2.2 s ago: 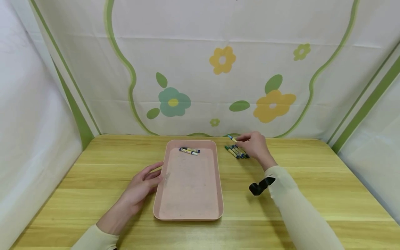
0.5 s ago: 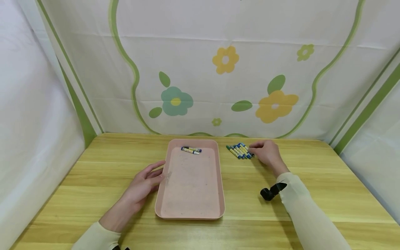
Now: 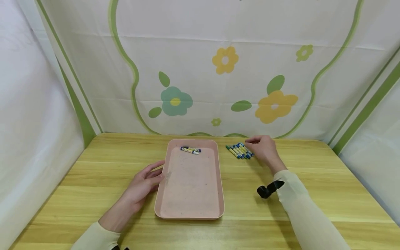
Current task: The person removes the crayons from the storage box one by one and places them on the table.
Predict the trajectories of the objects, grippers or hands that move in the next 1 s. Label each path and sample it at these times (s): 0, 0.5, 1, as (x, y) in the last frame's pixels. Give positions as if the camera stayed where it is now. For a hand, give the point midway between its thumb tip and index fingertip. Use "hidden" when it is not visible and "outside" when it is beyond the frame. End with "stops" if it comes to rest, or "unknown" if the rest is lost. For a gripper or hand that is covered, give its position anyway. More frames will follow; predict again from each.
right hand: (246, 143) (237, 139) unknown

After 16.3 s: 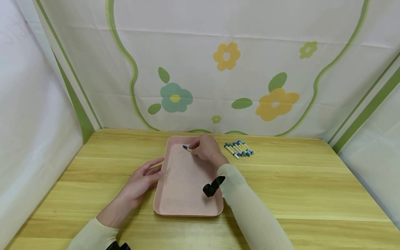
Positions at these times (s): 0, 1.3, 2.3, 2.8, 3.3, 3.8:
dark blue crayon: (189, 150) (202, 138) (230, 136) (249, 137) (251, 145) hidden
right hand: (190, 151) (202, 139) (231, 138) (251, 138) (252, 145) unknown

